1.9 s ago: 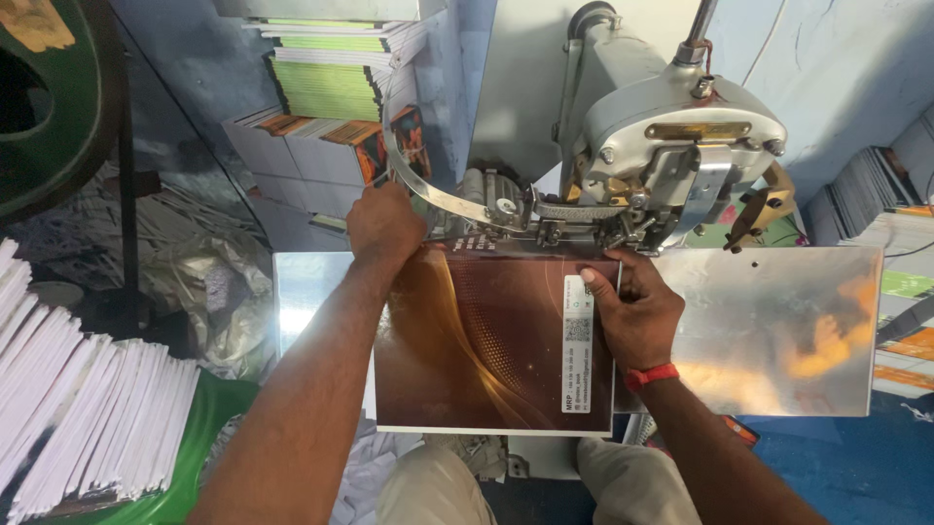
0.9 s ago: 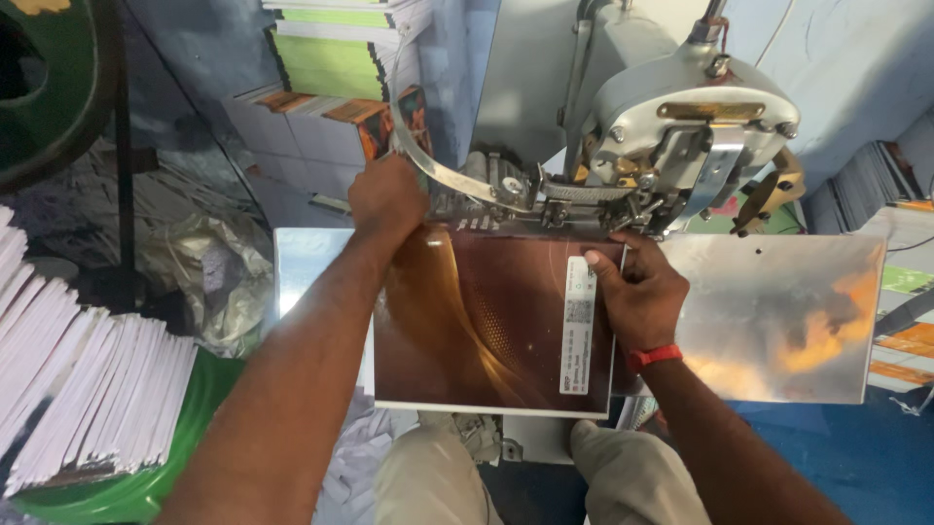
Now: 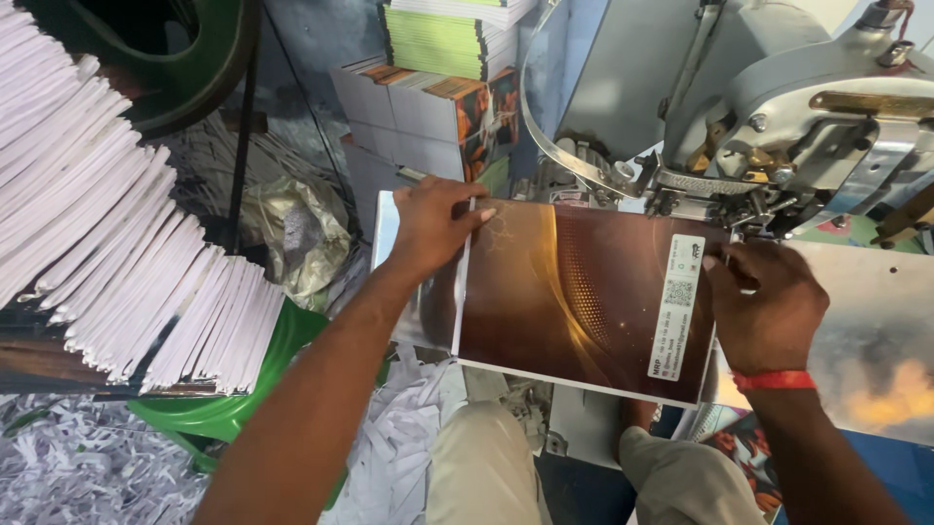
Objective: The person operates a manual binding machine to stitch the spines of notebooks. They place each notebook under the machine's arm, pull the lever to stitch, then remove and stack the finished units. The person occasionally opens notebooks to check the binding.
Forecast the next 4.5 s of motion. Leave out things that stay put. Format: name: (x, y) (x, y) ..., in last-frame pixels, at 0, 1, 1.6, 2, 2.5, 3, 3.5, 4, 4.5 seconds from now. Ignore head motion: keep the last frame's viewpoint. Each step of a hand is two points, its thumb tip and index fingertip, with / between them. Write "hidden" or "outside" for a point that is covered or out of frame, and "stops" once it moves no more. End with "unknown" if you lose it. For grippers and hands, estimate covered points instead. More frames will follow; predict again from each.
brown notebook with gold swirl cover: (587, 299) (604, 296) (617, 297) (602, 295) (603, 295) (601, 295) (596, 297) (567, 296) (577, 301)
left hand: (487, 215)/(480, 193) (480, 233)/(472, 236) (486, 221)/(474, 224) (471, 229)/(473, 221) (482, 223)/(475, 220) (481, 226)/(472, 222) (478, 223)/(471, 221) (517, 214)/(517, 197) (522, 217)/(526, 201)
right hand: (712, 263)/(728, 257) (558, 300)/(569, 206) (573, 304)/(585, 212) (553, 300)/(561, 208) (550, 299)/(559, 207) (548, 301)/(557, 207) (547, 301)/(554, 211) (530, 306)/(543, 214) (642, 287)/(658, 243)

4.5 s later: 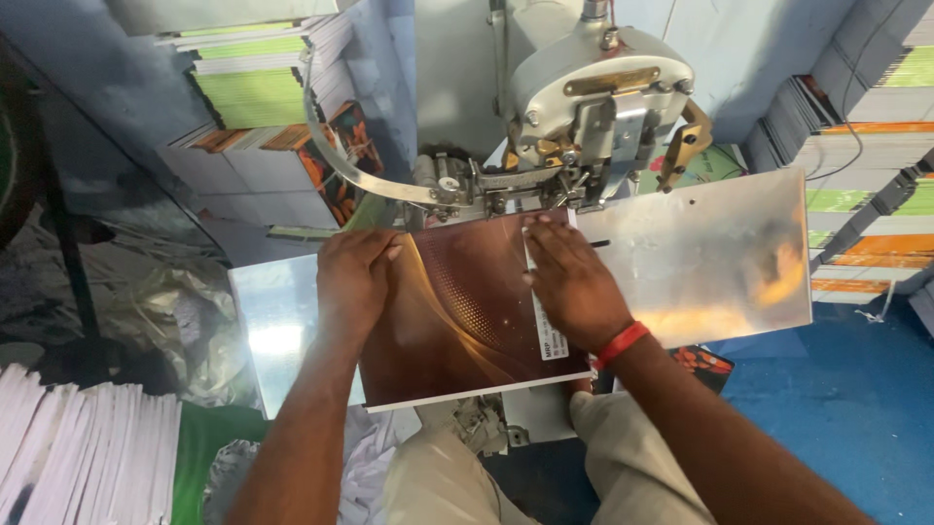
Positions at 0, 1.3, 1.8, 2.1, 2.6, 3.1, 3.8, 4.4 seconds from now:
brown notebook with gold swirl cover: (474, 309) (529, 309) (526, 307) (523, 293) (511, 284) (491, 277) (510, 284) (523, 281)
small black book with orange pattern: (702, 367) hidden hidden (682, 367) (717, 371) (708, 386) stops
left hand: (396, 248)/(395, 232) (432, 257)/(450, 235) (432, 263)/(449, 238) (439, 239)/(446, 217) (432, 227)/(442, 206) (426, 216)/(426, 198) (436, 226)/(442, 206) (445, 226)/(448, 204)
right hand: (527, 276)/(526, 232) (585, 355)/(581, 354) (596, 357)/(590, 355) (702, 361)/(688, 357) (752, 384)/(747, 367) (768, 381)/(763, 354) (806, 381)/(813, 339) (785, 367)/(783, 327)

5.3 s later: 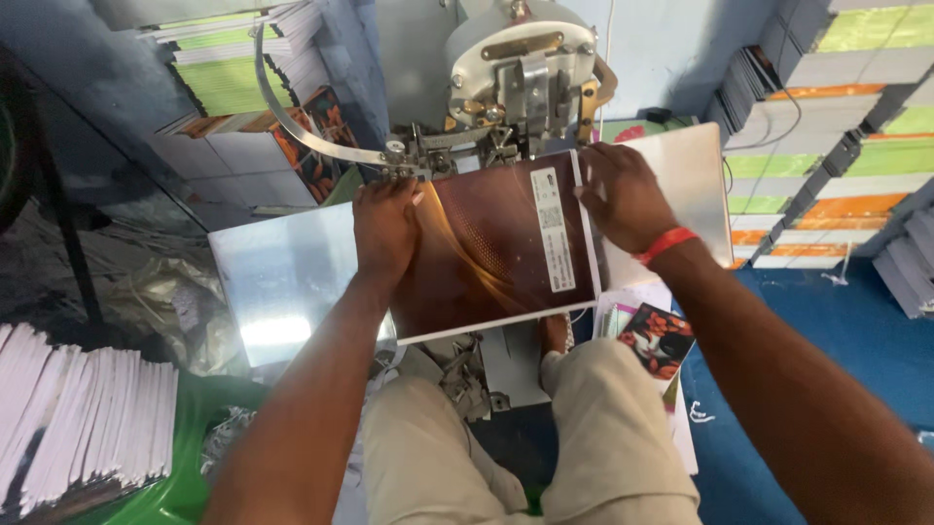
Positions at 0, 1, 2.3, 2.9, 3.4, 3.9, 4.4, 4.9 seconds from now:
brown notebook with gold swirl cover: (489, 248) (497, 252) (477, 259) (478, 255) (497, 252) (533, 247) (546, 246) (544, 243)
left hand: (411, 199)/(415, 182) (383, 210)/(374, 197) (360, 212)/(357, 198) (362, 212)/(358, 201) (379, 207)/(377, 196) (420, 204)/(416, 190) (436, 200)/(427, 186) (432, 197)/(426, 185)
right hand: (580, 190)/(582, 149) (575, 181)/(567, 158) (562, 173)/(556, 161) (563, 173)/(557, 159) (580, 168)/(576, 157) (620, 162)/(618, 147) (637, 160)/(632, 142) (633, 159)/(630, 143)

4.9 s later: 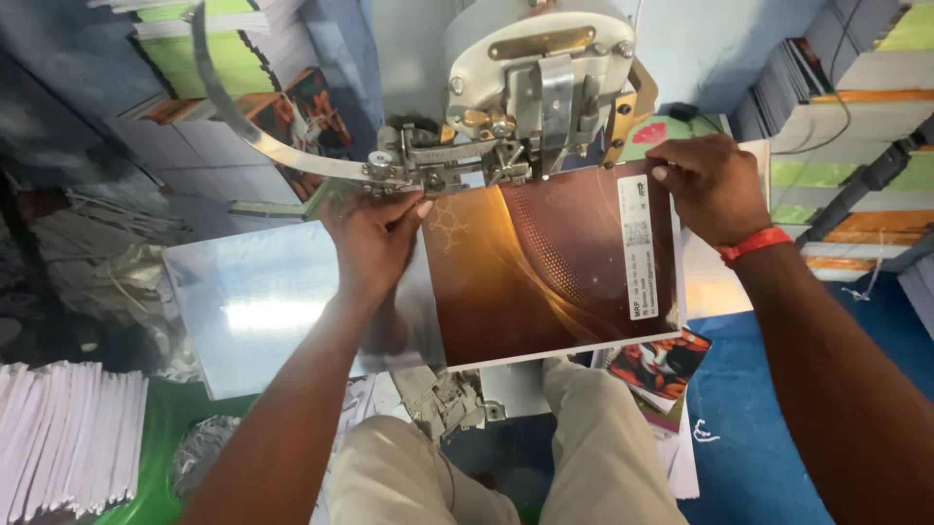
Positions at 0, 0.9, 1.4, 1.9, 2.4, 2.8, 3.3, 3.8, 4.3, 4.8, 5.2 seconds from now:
brown notebook with gold swirl cover: (552, 265) (623, 253) (621, 253) (701, 244) (734, 225) (587, 365) (525, 402) (530, 376) (538, 369) (525, 384) (612, 386)
left hand: (426, 208)/(420, 193) (501, 211)/(486, 188) (500, 212)/(485, 186) (464, 263)/(456, 228) (485, 296)/(492, 248) (485, 383)/(503, 366) (283, 407)/(323, 384) (255, 411)/(291, 393) (260, 397)/(298, 376) (432, 351)/(443, 321) (528, 351)/(530, 342)
right hand: (658, 173)/(656, 154) (736, 159)/(733, 145) (717, 164)/(708, 158) (703, 195)/(709, 161) (891, 265)/(881, 262) (626, 340)/(590, 342) (613, 360)/(580, 361) (580, 347)/(551, 351) (575, 324)/(547, 327) (620, 307)/(605, 310) (686, 418)/(682, 365)

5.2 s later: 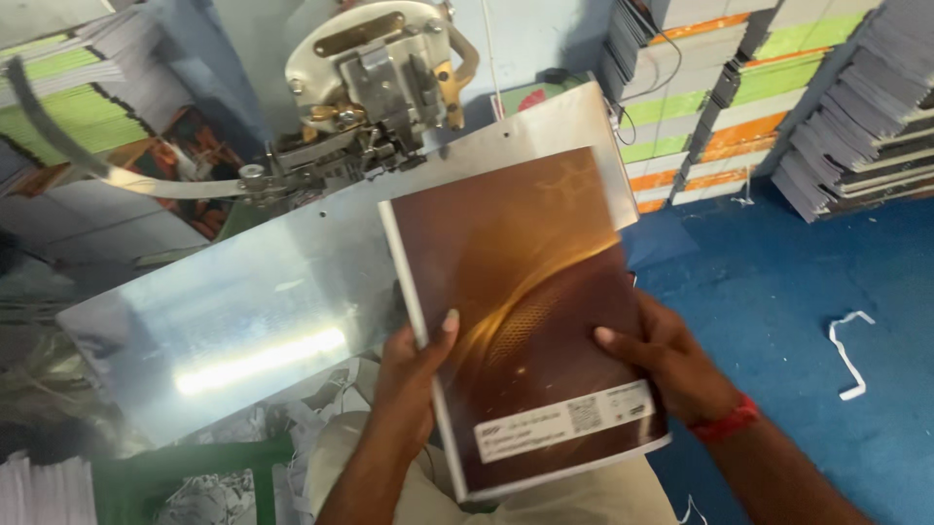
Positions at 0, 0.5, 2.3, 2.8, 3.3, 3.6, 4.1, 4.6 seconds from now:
brown notebook with gold swirl cover: (525, 321) (817, 258) (634, 319) stops
left hand: (456, 316)/(461, 310) (409, 323)/(420, 315) outside unknown
right hand: (598, 332)/(589, 290) (843, 281)/(866, 257) (446, 267)/(403, 231) (439, 278)/(415, 248) (443, 281)/(424, 240) (443, 279)/(418, 238) (427, 273)/(398, 237) (226, 291)/(187, 308)

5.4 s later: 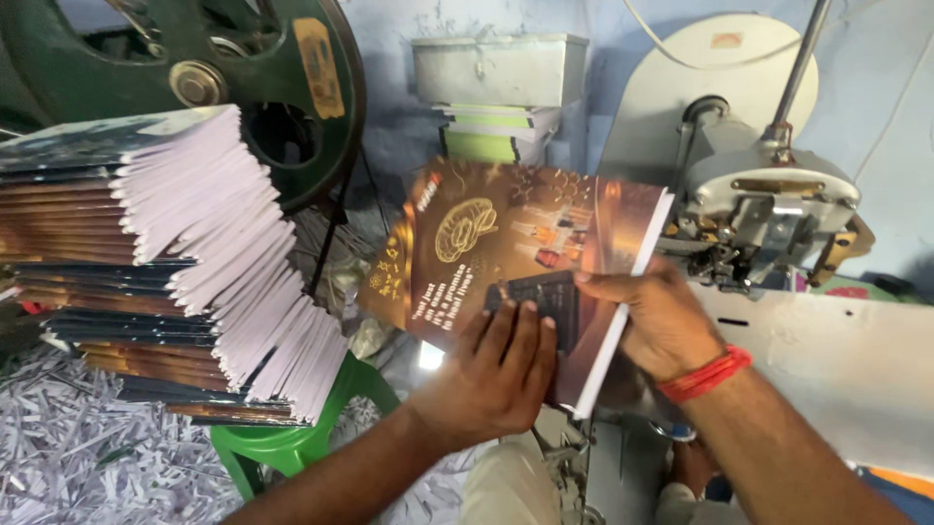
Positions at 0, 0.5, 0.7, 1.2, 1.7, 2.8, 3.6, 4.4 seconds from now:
brown notebook with gold swirl cover: (514, 277) (625, 372) (618, 466) (615, 497) (644, 424) (487, 307) (502, 320) (577, 347)
left hand: (536, 369)/(542, 322) (559, 347)/(556, 276) (588, 415)/(577, 373) (596, 448)/(588, 391) (554, 387)/(570, 351) (399, 343)/(397, 337) (435, 269)/(431, 266) (526, 245)/(517, 235)
right hand: (587, 282)/(583, 255) (720, 395)/(705, 367) (725, 486)/(708, 447) (713, 517)/(713, 507) (744, 443)/(736, 412) (646, 430)/(616, 392) (599, 299)/(591, 307) (695, 301)/(711, 312)

